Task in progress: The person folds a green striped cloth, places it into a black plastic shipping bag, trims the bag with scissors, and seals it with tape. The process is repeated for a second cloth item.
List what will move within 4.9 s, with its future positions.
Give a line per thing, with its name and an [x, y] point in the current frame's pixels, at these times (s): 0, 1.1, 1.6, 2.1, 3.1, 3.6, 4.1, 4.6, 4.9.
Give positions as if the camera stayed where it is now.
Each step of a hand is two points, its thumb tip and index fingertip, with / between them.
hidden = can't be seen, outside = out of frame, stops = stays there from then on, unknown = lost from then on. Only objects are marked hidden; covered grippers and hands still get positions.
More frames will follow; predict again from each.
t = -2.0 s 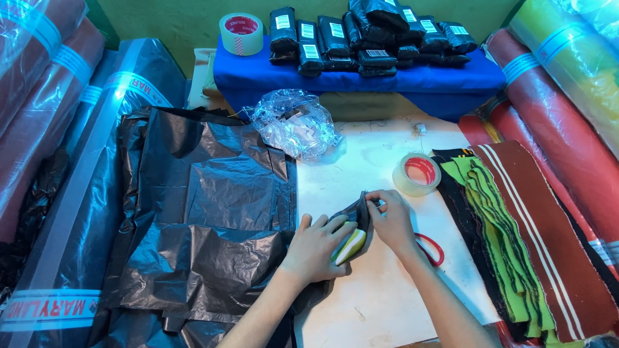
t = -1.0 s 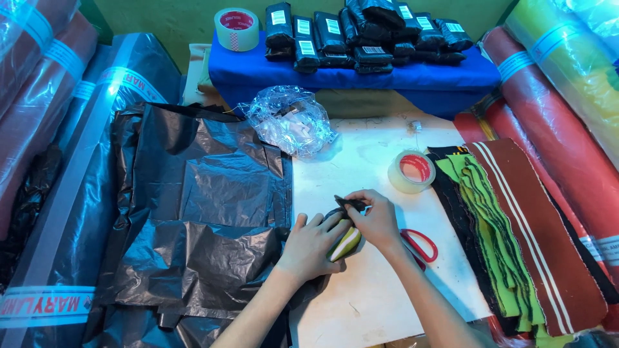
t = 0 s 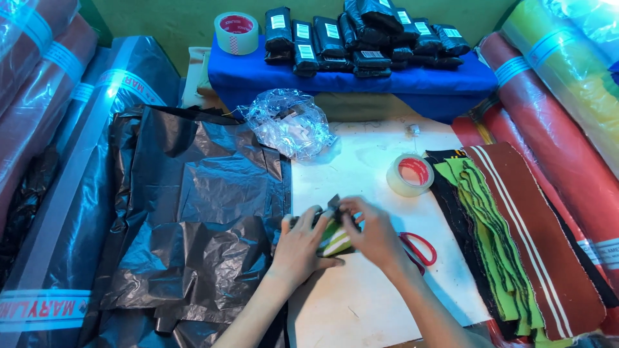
folded green cloth with white stripes: [336, 240] [337, 224] [343, 218] [350, 231] stops
black plastic wrapping sheet: [319, 237] [303, 230] [262, 192] [294, 203] [309, 238] [309, 238] [309, 238] [310, 238] [282, 239]
left hand: [335, 265]/[330, 215] [280, 236]/[270, 220] [252, 186]/[232, 179] [281, 198]/[267, 170] [284, 212]/[282, 193] [280, 203]/[281, 199] [282, 200]/[274, 192] [292, 213]/[276, 190] [265, 196]/[266, 179]
right hand: [345, 216]/[339, 203] [338, 232]/[350, 219] [339, 214]/[354, 206] [319, 222]/[317, 227] [345, 204]/[348, 186] [350, 200]/[347, 192] [341, 204]/[338, 194] [344, 202]/[346, 179] [396, 229]/[397, 216]

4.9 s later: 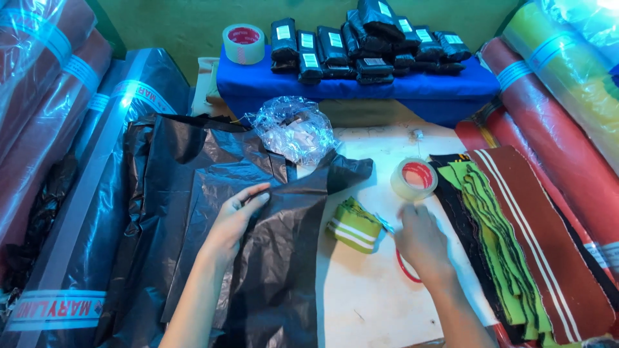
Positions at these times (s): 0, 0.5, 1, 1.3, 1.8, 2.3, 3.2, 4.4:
black plastic wrapping sheet: [288, 242] [303, 240] [291, 238] [276, 244] [280, 243] [280, 243] [281, 242] [285, 246]
red-handled scissors: [402, 247] [402, 242] [379, 240] [353, 266] [343, 262] stops
left hand: [271, 200]/[272, 184] [291, 211]/[284, 191] [282, 206]/[273, 186] [263, 211]/[255, 181] [273, 228]/[272, 193] [274, 231]/[275, 195] [280, 232]/[280, 192] [292, 237]/[291, 192]
right hand: [399, 232]/[400, 219] [395, 247]/[417, 241] [359, 222]/[355, 234] [345, 257]/[345, 264] [347, 259]/[349, 263] [345, 262]/[351, 263] [344, 265]/[347, 266] [337, 261]/[340, 266]

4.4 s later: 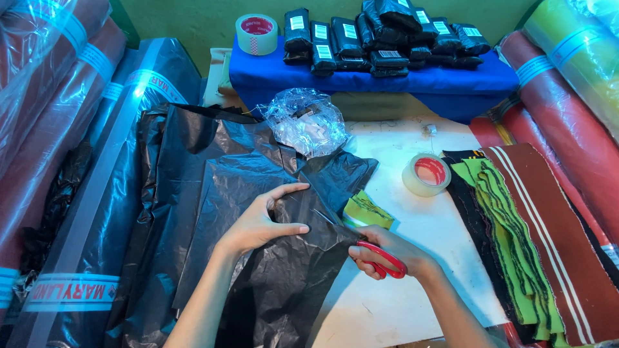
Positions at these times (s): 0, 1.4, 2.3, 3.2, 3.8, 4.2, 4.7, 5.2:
folded green cloth with white stripes: [367, 213] [367, 213] [367, 213] [367, 213] [367, 213] [362, 207] [358, 193] [388, 175]
black plastic wrapping sheet: [295, 237] [309, 242] [315, 242] [305, 229] [329, 184] [329, 184] [323, 193] [332, 207]
black plastic offcut: hidden hidden hidden hidden [259, 254] [240, 239] stops
red-handled scissors: [364, 249] [361, 248] [359, 247] [368, 232] [405, 215] [413, 211] stops
left hand: [305, 227]/[303, 183] [317, 239]/[318, 189] [324, 251]/[331, 203] [306, 231]/[295, 185] [216, 188]/[211, 174] [322, 223]/[309, 204] [322, 247]/[319, 228] [368, 269]/[352, 250]
right hand: [348, 253]/[350, 258] [348, 257]/[351, 260] [341, 250]/[358, 250] [362, 238]/[368, 238] [403, 218]/[417, 209] [355, 232]/[371, 207] [361, 219]/[375, 204] [384, 192]/[402, 179]

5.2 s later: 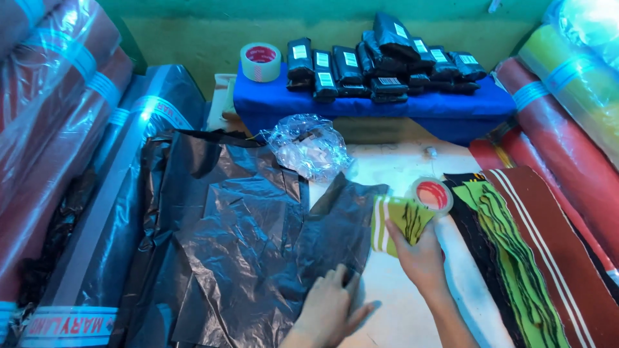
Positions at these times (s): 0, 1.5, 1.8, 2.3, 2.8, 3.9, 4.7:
folded green cloth with white stripes: [400, 224] [357, 256] [360, 261] [357, 261] [358, 256] [356, 261] [361, 258]
black plastic wrapping sheet: [337, 234] [348, 270] [350, 274] [347, 273] stops
left hand: [375, 302]/[357, 280] [312, 261]/[303, 255] [322, 253]/[310, 249] [303, 243]/[304, 261] [299, 243]/[301, 259] [351, 292]/[348, 254] [344, 289]/[339, 257]
right hand: [390, 223]/[407, 209] [348, 267]/[358, 228] [345, 265]/[359, 229] [342, 269]/[349, 234] [363, 287]/[350, 256] [364, 286]/[355, 278] [368, 283]/[371, 251]

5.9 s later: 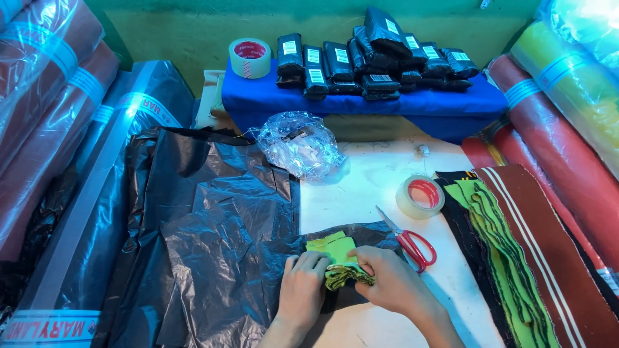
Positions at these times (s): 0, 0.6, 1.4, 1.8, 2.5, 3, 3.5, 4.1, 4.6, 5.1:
folded green cloth with white stripes: [340, 261] [339, 255] [338, 257] [332, 260] [333, 266] [337, 265] [343, 262] [339, 263] [337, 259] [322, 265]
black plastic wrapping sheet: [337, 266] [337, 266] [337, 266] [337, 266] [336, 265] [336, 267] [340, 267] [340, 267] [332, 268] [323, 271]
left hand: [322, 273]/[332, 261] [339, 261]/[322, 282] [337, 258]/[317, 254] [341, 279]/[326, 262] [348, 281]/[331, 267] [345, 289]/[334, 265] [353, 282]/[342, 247] [354, 296]/[334, 283] [358, 285]/[346, 251] [336, 287]/[337, 238]
right hand: [354, 286]/[346, 257] [349, 250]/[344, 255] [347, 254]/[341, 240] [336, 255]/[338, 246] [335, 246]/[332, 243] [352, 237]/[347, 226] [383, 250]/[393, 245] [377, 233]/[376, 231] [364, 240]/[358, 234] [331, 260]/[326, 245]

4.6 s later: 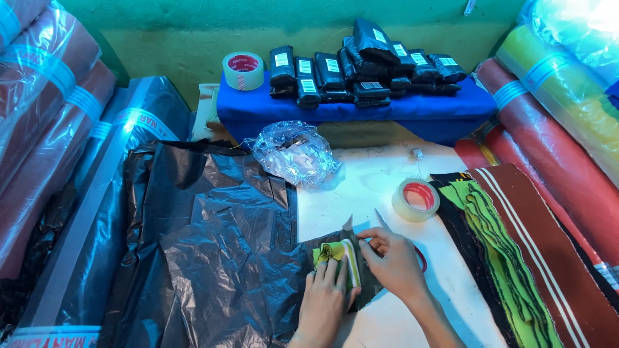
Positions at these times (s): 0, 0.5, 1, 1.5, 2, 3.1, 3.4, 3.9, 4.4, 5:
folded green cloth with white stripes: [337, 265] [321, 270] [321, 271] [320, 275] hidden [317, 276] [317, 276] [318, 277] [317, 278] hidden
black plastic wrapping sheet: [332, 274] [322, 276] [323, 276] [323, 276] [324, 277] [325, 278] [325, 279] [322, 280] [322, 282] [334, 277]
left hand: [359, 290]/[345, 256] [336, 292]/[335, 243] [356, 300]/[340, 267] [330, 287]/[331, 273] [341, 279]/[333, 265] [334, 292]/[325, 266] [331, 297]/[322, 265] [303, 264]/[272, 246] [300, 265]/[283, 277] [329, 255]/[320, 267]
right hand: [362, 244]/[356, 238] [330, 265]/[325, 251] [336, 262]/[338, 246] [343, 268]/[330, 247] [333, 257]/[329, 245] [336, 280]/[329, 265] [336, 280]/[326, 266] [335, 278]/[323, 267] [334, 279]/[320, 269] [348, 287]/[327, 269]

